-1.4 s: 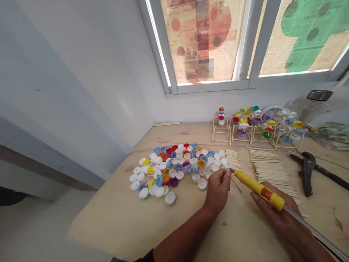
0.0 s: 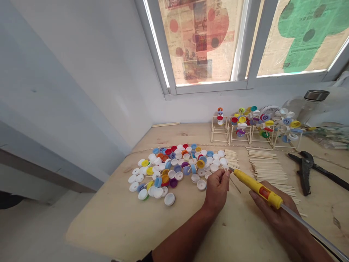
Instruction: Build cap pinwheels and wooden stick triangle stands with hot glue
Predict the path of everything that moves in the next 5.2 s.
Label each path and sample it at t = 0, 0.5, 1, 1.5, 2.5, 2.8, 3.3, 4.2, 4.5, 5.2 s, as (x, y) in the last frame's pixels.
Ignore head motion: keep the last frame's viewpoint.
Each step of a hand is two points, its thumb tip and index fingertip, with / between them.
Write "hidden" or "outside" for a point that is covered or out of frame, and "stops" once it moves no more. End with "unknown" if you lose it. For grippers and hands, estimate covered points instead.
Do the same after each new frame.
yellow hot glue gun: (260, 189) (259, 189) (258, 187) (315, 180) (318, 184) (320, 185) stops
thin wooden stick: (235, 185) (235, 185) (235, 185) (235, 185) (235, 185) (235, 185) (235, 185) (233, 179) (235, 179) (237, 177)
left hand: (231, 169)/(229, 183) (230, 170)/(229, 182) (229, 170)/(226, 172) (233, 174)/(230, 177) (234, 174)/(231, 177) (233, 173)/(229, 176) (227, 169)/(224, 172) stops
right hand: (251, 194)/(258, 200) (252, 195)/(257, 200) (252, 193)/(257, 197) (304, 187)/(308, 183) (328, 199)/(324, 182) (309, 189)/(302, 178) (238, 169)/(236, 170) (232, 179)/(232, 176) (232, 180)/(231, 181) (236, 178)/(234, 179)

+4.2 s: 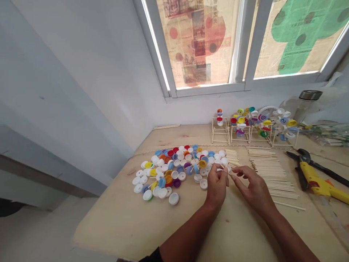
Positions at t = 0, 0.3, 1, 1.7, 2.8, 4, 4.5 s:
thin wooden stick: (221, 170) (224, 170) (223, 171) (224, 171) (224, 172) (225, 173) (226, 175)
left hand: (228, 167)/(225, 171) (231, 170)/(228, 172) (229, 169)/(226, 170) (229, 170)/(227, 171) (229, 171)/(228, 172) (229, 178)/(228, 172) (230, 180)/(228, 175)
right hand: (234, 177)/(233, 174) (234, 177)/(232, 178) (237, 176)/(235, 177) (237, 176)/(235, 177) (236, 176)/(234, 178) (237, 178)/(235, 180) (237, 179)/(235, 182)

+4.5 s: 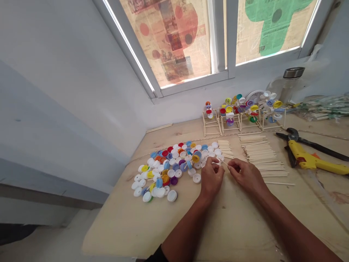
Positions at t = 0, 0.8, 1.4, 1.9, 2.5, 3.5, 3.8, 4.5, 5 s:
thin wooden stick: (218, 165) (226, 182) (226, 182) (226, 181) (226, 180) (230, 177) stops
thin wooden stick: (231, 167) (236, 178) (236, 179) (236, 179) (236, 178) (243, 180) (243, 180) (241, 176) (241, 175)
thin wooden stick: (279, 183) (279, 183) (279, 183) (279, 183) (279, 183) (274, 183) (271, 183) (236, 188) (236, 187)
left hand: (222, 169)/(220, 165) (223, 171)/(225, 172) (225, 184)/(222, 183) (224, 187)/(222, 186) (224, 186)/(222, 186) (222, 185)/(221, 188) (219, 184)/(221, 189) stops
right hand: (229, 167)/(229, 170) (236, 163)/(236, 166) (240, 173)/(240, 175) (240, 179)/(241, 183) (241, 178)/(241, 180) (280, 184)/(280, 186) (275, 184)/(275, 186) (241, 187)/(242, 190) (242, 185)/(242, 188)

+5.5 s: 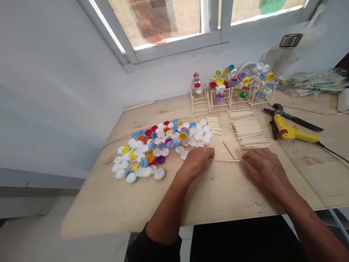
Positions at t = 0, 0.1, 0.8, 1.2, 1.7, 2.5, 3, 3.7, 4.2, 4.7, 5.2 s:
left hand: (206, 160)/(211, 163) (206, 159)/(211, 164) (206, 159)/(210, 164) (207, 159)/(211, 164) (206, 160)/(211, 164) (206, 160)/(211, 164) (205, 158)/(210, 161) (221, 156)/(221, 161) (223, 159)/(224, 162) stops
right hand: (246, 161)/(243, 160) (243, 163)/(239, 160) (243, 164)/(236, 163) (242, 163)/(236, 163) (246, 164)/(243, 164) (246, 164)/(243, 164) (254, 161)/(251, 161) (319, 148)/(315, 145) (299, 136)/(297, 128) (292, 137)/(289, 127) (292, 133)/(293, 126)

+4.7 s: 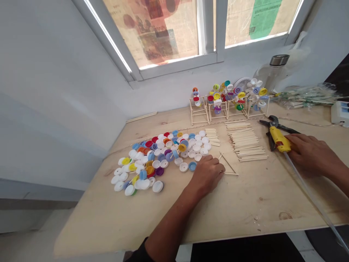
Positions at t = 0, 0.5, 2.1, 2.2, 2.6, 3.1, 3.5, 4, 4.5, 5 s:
yellow hot glue gun: (281, 140) (285, 138) (273, 178) (272, 179) (269, 179) (269, 179) (269, 179) (271, 180) (274, 178) (276, 178)
thin wooden stick: (228, 174) (228, 173) (224, 169) (224, 169) (224, 169) (223, 170) (222, 170) stops
right hand: (289, 148)/(285, 138) (288, 145)/(289, 137) (269, 190)/(269, 187) (267, 191)/(271, 194) (265, 190)/(275, 200) unknown

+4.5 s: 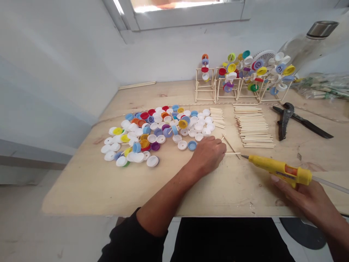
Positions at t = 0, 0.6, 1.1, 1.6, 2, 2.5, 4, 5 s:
yellow hot glue gun: (282, 170) (283, 169) (281, 170) (281, 170) (279, 170) (262, 170) (247, 170) (247, 170)
thin wooden stick: (222, 140) (222, 141) (222, 141) (222, 141) (221, 142) (218, 147) stops
left hand: (221, 152)/(221, 156) (222, 153)/(221, 157) (222, 155)/(222, 159) (223, 155)/(222, 160) (219, 150)/(220, 153) (208, 151)/(213, 155) (216, 151)/(220, 154) (216, 151)/(219, 155)
right hand: (271, 177)/(270, 175) (272, 179)/(271, 179) (270, 180)/(269, 178) (270, 178)/(269, 177) (268, 180)/(268, 180) (255, 179)/(257, 184) (242, 177)/(242, 177) (241, 176)/(241, 177)

